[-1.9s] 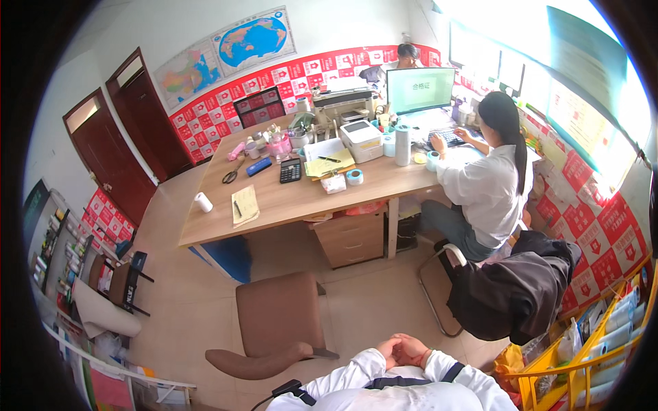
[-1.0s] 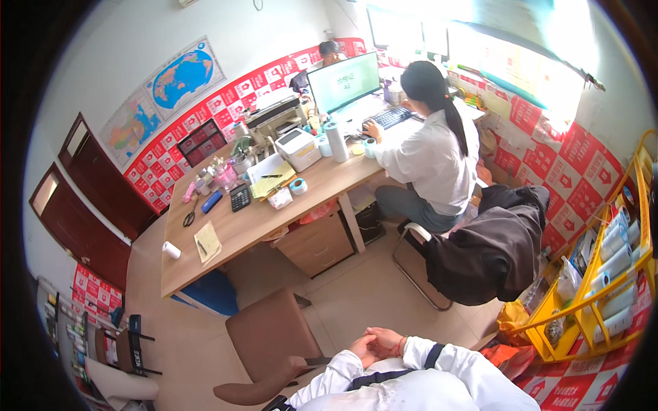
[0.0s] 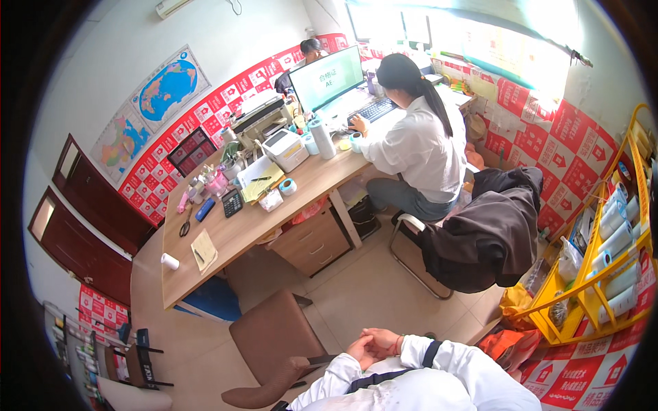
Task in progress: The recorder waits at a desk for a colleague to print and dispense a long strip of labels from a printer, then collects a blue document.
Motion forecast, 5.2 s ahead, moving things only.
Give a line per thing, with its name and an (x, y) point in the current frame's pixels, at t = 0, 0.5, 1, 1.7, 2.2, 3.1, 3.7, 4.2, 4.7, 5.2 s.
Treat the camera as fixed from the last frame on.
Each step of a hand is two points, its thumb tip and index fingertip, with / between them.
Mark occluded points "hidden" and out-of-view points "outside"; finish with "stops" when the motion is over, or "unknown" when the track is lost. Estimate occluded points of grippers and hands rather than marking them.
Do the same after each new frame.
left hand: (371, 338)/(378, 335) (374, 338)/(378, 335) (377, 334)/(386, 335) (378, 328)/(388, 331) (380, 327)/(389, 328) (377, 328)/(385, 328) (372, 331)/(377, 328) (369, 327)/(378, 327) (368, 321)/(380, 321) (373, 324)/(384, 324)
right hand: (364, 330)/(360, 337) (366, 331)/(362, 338) (372, 329)/(366, 339) (374, 328)/(369, 340) (375, 326)/(370, 333) (372, 326)/(367, 331) (366, 327)/(360, 330) (366, 324)/(361, 329) (371, 318)/(365, 331) (377, 321)/(368, 334)

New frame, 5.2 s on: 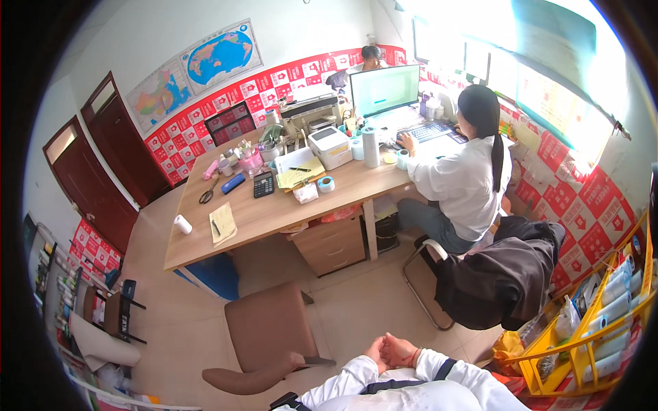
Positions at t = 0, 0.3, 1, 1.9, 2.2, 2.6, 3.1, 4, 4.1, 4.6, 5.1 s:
left hand: (383, 337)/(393, 340) (385, 338)/(396, 341) (368, 336)/(389, 341) (369, 342)/(382, 342) stops

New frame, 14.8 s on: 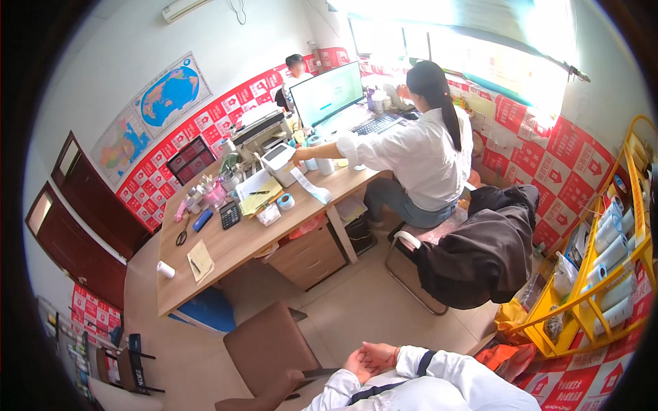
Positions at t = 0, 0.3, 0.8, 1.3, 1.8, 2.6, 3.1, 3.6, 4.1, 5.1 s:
left hand: (361, 350)/(372, 348) (362, 350)/(371, 348) (366, 346)/(377, 346) (376, 338)/(384, 340) (386, 330)/(395, 332) stops
right hand: (363, 344)/(357, 359) (363, 344)/(357, 358) (368, 342)/(361, 357) (375, 334)/(366, 349) (386, 325)/(376, 341) (384, 326)/(375, 341) (382, 328)/(374, 343) (382, 330)/(374, 345) (385, 330)/(377, 346) (388, 328)/(380, 343)

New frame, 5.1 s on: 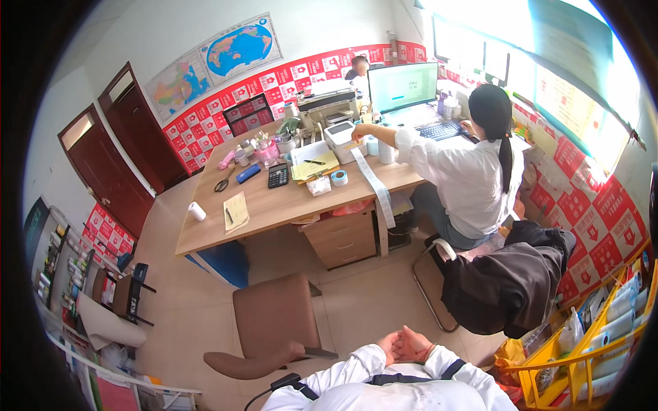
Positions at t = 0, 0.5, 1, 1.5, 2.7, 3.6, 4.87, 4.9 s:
right hand: (403, 328)/(391, 340) (407, 327)/(394, 342) (409, 327)/(397, 342) (407, 330)/(395, 343) (403, 334)/(389, 346) (406, 326)/(392, 339) (394, 322)/(379, 335) (394, 322)/(380, 334)

